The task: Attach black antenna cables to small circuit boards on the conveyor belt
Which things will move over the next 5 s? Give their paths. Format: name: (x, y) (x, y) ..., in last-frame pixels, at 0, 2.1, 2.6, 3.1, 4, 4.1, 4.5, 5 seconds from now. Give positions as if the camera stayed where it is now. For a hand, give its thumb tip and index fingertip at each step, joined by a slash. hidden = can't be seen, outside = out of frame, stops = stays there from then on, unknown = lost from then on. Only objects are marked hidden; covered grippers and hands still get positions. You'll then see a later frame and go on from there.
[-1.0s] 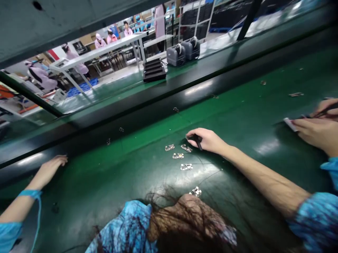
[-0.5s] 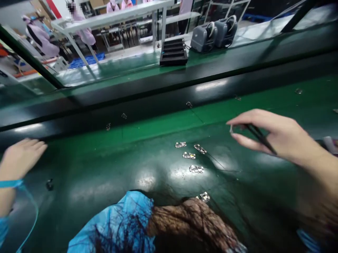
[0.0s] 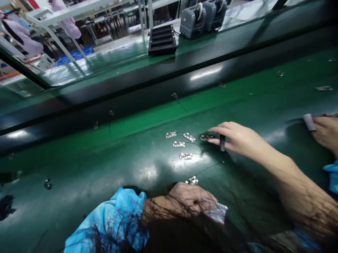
black tweezers: (222, 142) (241, 197) (242, 183) (232, 184) (232, 188) stops
white and red sticker sheet: (217, 212) hidden (212, 216) (211, 218) (209, 223) stops
right hand: (212, 138)/(208, 136) (216, 196)/(220, 203) (216, 183)/(228, 188) (205, 184)/(215, 189) (204, 186)/(212, 192) stops

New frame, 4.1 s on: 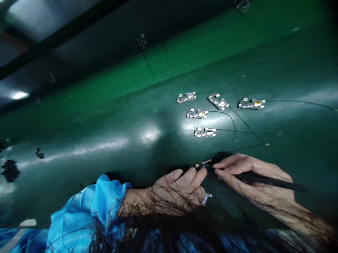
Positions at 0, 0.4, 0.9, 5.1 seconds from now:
black tweezers: (259, 179) (259, 180) (259, 182) (254, 110)
white and red sticker sheet: (207, 198) (206, 199) (206, 199) (202, 187)
small circuit board with black cable: (203, 164) (203, 165) (203, 164) (130, 43)
left hand: (199, 192)/(193, 185) (198, 192)/(192, 187) (197, 192)/(192, 185) (208, 177)/(204, 174)
right hand: (214, 169)/(223, 178) (213, 170)/(224, 179) (215, 171)/(224, 180) (219, 108)/(217, 104)

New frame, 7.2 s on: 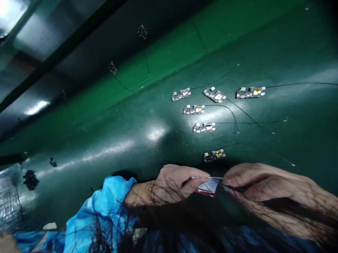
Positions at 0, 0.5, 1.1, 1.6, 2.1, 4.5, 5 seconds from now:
black tweezers: (277, 202) (285, 196) (287, 172) (280, 173) (278, 174) outside (255, 57)
white and red sticker sheet: (208, 186) (208, 186) (217, 183) (211, 184) (212, 184) hidden hidden
small circuit board with black cable: (214, 155) (214, 155) (215, 153) (216, 152) (219, 151) (146, 31) (146, 31)
small circuit board with black cable: hidden hidden hidden hidden hidden (263, 3) (220, 56)
left hand: (201, 176)/(209, 177) (200, 177)/(208, 177) (207, 181)/(209, 181) (208, 178)/(206, 176) (209, 175)/(205, 176) unknown
right hand: (235, 189)/(241, 203) (230, 182)/(251, 200) (226, 159)/(239, 169) (222, 159)/(233, 168) (223, 159)/(232, 170) (253, 3)/outside (232, 58)/(227, 59)

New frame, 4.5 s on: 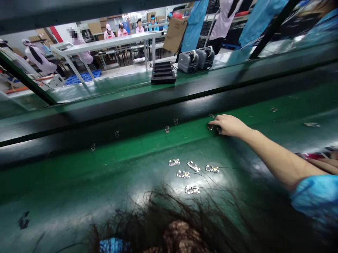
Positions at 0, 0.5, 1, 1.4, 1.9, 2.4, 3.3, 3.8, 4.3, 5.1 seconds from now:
black tweezers: (219, 129) (214, 150) (225, 189) outside (250, 241) outside (251, 245) (246, 218) (245, 222) (244, 223)
white and red sticker sheet: hidden hidden (203, 243) (208, 251) (207, 248) (208, 250) (211, 252) outside outside outside
small circuit board with black cable: (210, 127) (197, 145) (200, 173) (203, 212) stops
right hand: (206, 126)/(209, 123) (203, 147)/(201, 147) unknown

